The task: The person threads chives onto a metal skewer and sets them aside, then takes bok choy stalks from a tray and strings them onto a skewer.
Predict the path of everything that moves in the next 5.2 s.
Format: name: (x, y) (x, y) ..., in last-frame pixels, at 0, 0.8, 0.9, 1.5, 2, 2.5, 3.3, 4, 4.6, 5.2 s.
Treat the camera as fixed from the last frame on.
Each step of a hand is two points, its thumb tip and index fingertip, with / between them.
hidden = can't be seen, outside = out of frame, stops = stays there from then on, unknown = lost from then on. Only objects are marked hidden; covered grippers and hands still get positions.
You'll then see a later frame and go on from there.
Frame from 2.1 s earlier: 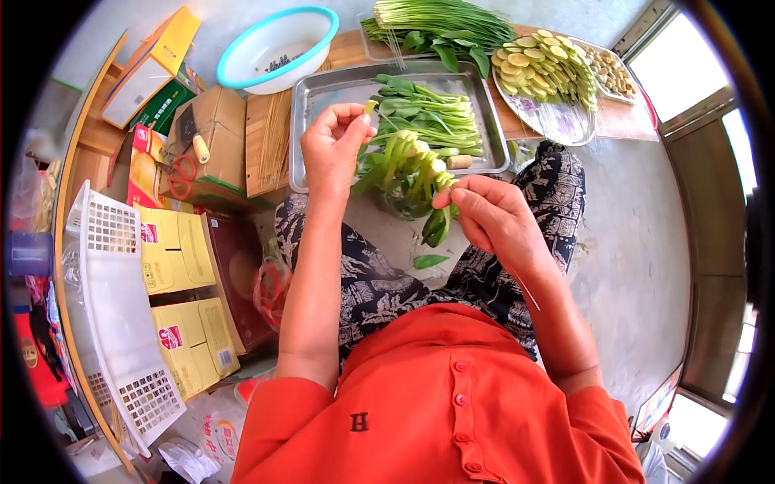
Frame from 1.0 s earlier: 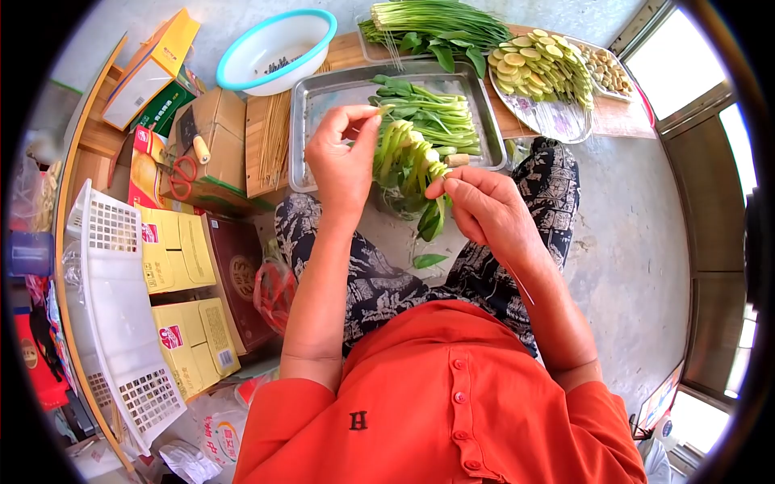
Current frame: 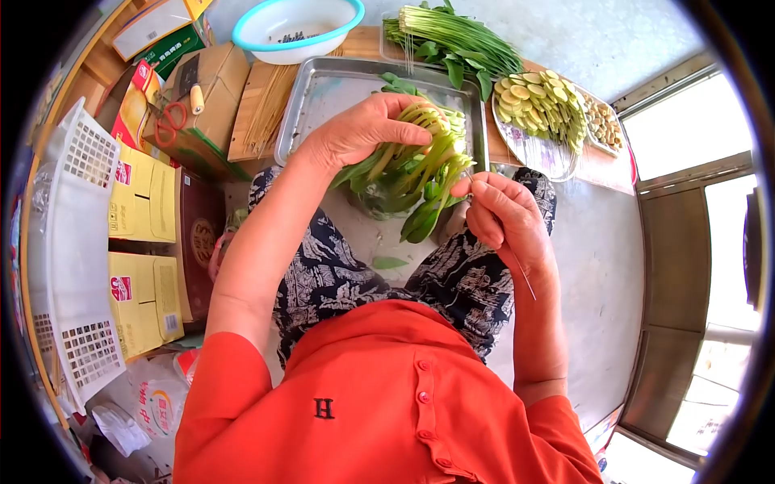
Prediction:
metal skewer strung with bok choy: (426, 155) (431, 173) (428, 172) (464, 210) (458, 204) (442, 160) (437, 158) (432, 159) (433, 156) (448, 141)
bok choy stalk: hidden hidden hidden (379, 128) (386, 118) (398, 125) (401, 124) (401, 122) (400, 121) (417, 112)
left hand: (431, 137)/(441, 122) (449, 161)/(453, 151) (441, 159)/(446, 149) (382, 128)/(384, 124) (385, 114)/(386, 114) (408, 104)/(406, 102) (408, 107)/(406, 104) unknown
right hand: (479, 181)/(458, 195) (467, 188)/(473, 178) (474, 198)/(476, 195) (494, 241)/(484, 242) (487, 234)/(475, 235) (474, 202)/(459, 203) (467, 202)/(454, 202) (465, 202)/(451, 203) (466, 201)/(451, 201) (480, 182)/(461, 182)

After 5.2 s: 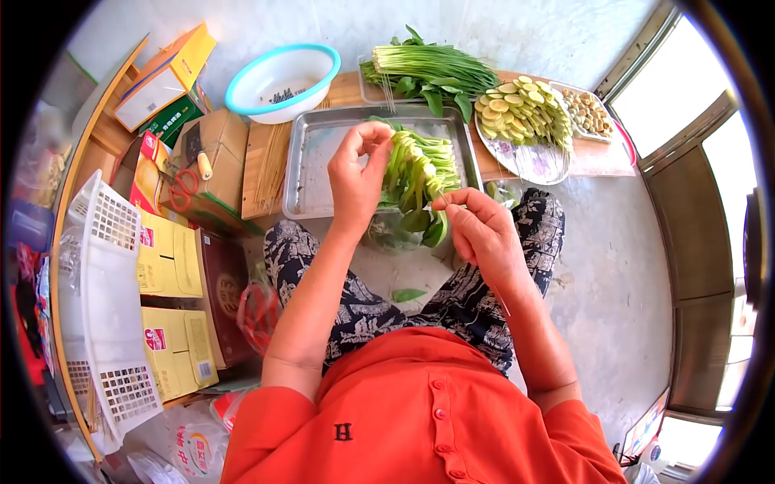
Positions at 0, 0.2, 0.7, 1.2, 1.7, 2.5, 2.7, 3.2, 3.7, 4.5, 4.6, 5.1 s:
metal skewer strung with bok choy: (417, 175) (426, 174) (445, 130) (445, 84) (454, 102) (504, 149) (506, 151) (499, 166) (413, 190) (359, 195) (356, 194) (351, 189)
pair of bok choy stalks: hidden hidden hidden hidden hidden (413, 170) (411, 168) (373, 146) (347, 190) (329, 197) stops
left hand: (391, 139)/(386, 130) (401, 149)/(408, 134) (318, 123)/(329, 117) (304, 137)/(311, 136) (334, 149)/(339, 149) (429, 179)/(433, 170) (423, 175)/(425, 170) (382, 109)/(385, 105) (330, 138)/(343, 137) (315, 153)/(325, 152) (314, 152)/(323, 151) (315, 160)/(323, 157)
right hand: (452, 206)/(437, 209) (472, 204)/(454, 208) (496, 146)/(480, 148) (480, 87)/(467, 89) (498, 115)/(486, 116) (524, 166)/(518, 166) (526, 168)/(519, 168) (523, 181)/(516, 183) (459, 217)/(448, 221) (398, 222)/(387, 226) (396, 222)/(385, 225) (390, 220)/(381, 223)

